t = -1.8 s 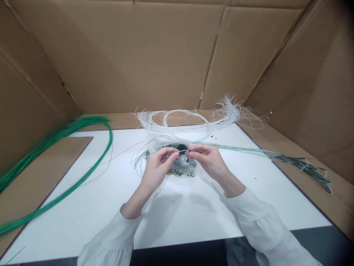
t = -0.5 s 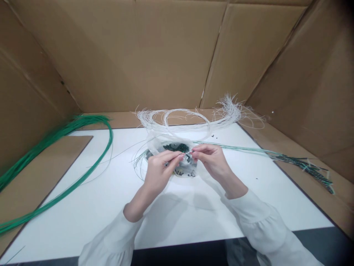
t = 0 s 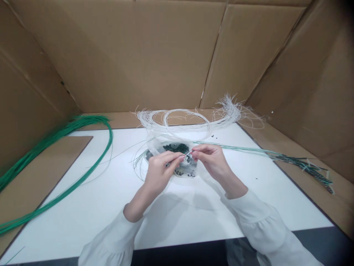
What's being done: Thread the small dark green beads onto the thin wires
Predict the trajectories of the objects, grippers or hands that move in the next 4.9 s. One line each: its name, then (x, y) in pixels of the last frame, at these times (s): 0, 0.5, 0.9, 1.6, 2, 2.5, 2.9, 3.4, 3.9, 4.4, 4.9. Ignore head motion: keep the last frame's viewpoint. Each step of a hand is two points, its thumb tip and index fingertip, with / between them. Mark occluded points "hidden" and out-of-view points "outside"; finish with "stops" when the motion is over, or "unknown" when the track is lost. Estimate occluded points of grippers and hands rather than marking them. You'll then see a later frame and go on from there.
small dark green bead: (191, 151) (191, 151) (192, 151) (188, 155) (188, 156) (189, 158) (188, 157) (187, 157) (184, 158) (187, 156) (189, 156)
left hand: (182, 158)/(186, 159) (182, 158)/(185, 159) (183, 158)/(187, 159) (183, 160)/(187, 161) (185, 163)/(190, 167) (187, 165)/(189, 174) (185, 164)/(186, 173) (184, 164)/(185, 171) (183, 164)/(187, 168) (183, 161)/(185, 162) (184, 160)/(185, 163)
right hand: (192, 154)/(193, 151) (191, 153)/(191, 150) (192, 154)/(192, 150) (188, 159)/(189, 155) (189, 159)/(190, 156) (189, 161)/(191, 156) (188, 160)/(189, 154) (188, 159)/(187, 152) (187, 160)/(185, 156) (188, 158)/(189, 152) (190, 157)/(192, 154)

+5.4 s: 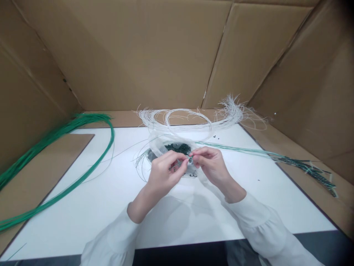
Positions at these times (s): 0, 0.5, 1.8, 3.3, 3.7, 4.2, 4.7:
thin green and white wire pair: (188, 157) (187, 156) (170, 154) (182, 151) stops
left hand: (186, 161)/(188, 164) (185, 159)/(187, 161) (172, 148)/(178, 152) (180, 154)/(181, 153) stops
right hand: (193, 157)/(194, 155) (189, 159)/(190, 156) (191, 161)/(190, 165) (197, 149)/(195, 149) (198, 153)/(198, 149) stops

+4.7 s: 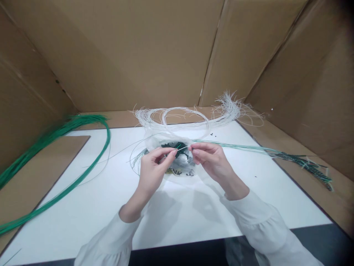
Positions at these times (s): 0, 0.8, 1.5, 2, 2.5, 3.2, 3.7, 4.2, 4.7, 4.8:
thin green and white wire pair: (178, 150) (177, 149) (174, 147) (173, 147) (176, 149) (180, 152) (180, 152) (180, 151) (182, 155) (183, 155)
small dark green bead: (191, 148) (217, 137) stops
left hand: (176, 153)/(176, 152) (175, 153)/(176, 153) (172, 150)/(173, 149) (172, 150)/(173, 150) (174, 152)/(175, 152) (177, 155)/(179, 155) (177, 155)/(179, 155) (176, 155)/(178, 155) (179, 159)/(182, 159) (180, 159)/(183, 159)
right hand: (194, 152)/(192, 146) (218, 138)/(217, 139) (183, 160)/(179, 165) (184, 153)/(181, 154) (191, 150)/(191, 144) (192, 152)/(194, 147) (192, 153)/(194, 149) (192, 153)/(194, 149) (189, 155)/(190, 149) (189, 155)/(190, 150)

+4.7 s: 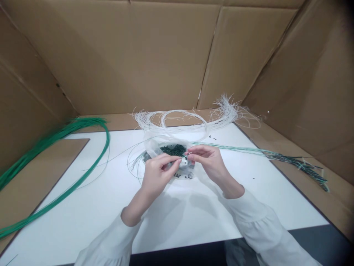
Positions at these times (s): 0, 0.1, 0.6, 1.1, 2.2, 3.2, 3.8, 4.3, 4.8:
thin green and white wire pair: (181, 157) (182, 157) (182, 157) (182, 158) (178, 159) (176, 158) (175, 154) stops
small dark green bead: (187, 154) (187, 154) (187, 154) (183, 157) (182, 159) hidden hidden hidden hidden
left hand: (178, 161)/(181, 161) (179, 162)/(182, 162) (179, 162)/(182, 161) (180, 162)/(183, 161) (178, 156)/(183, 162) (175, 159)/(175, 157) stops
right hand: (188, 157)/(188, 151) (188, 158)/(189, 152) (187, 159)/(189, 153) (185, 161)/(185, 157) (184, 160)/(184, 163) (186, 152)/(184, 158) (188, 159)/(187, 164) (188, 154)/(187, 154) (193, 154)/(192, 151)

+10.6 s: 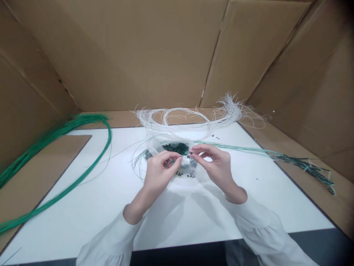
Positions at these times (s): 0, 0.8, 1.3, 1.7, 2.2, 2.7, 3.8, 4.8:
left hand: (179, 159)/(182, 161) (180, 158)/(182, 159) (184, 161)/(187, 160) (184, 160)/(186, 161) (182, 160)/(185, 161) (178, 145)/(188, 161) (176, 161)/(182, 158) (179, 161)/(183, 157)

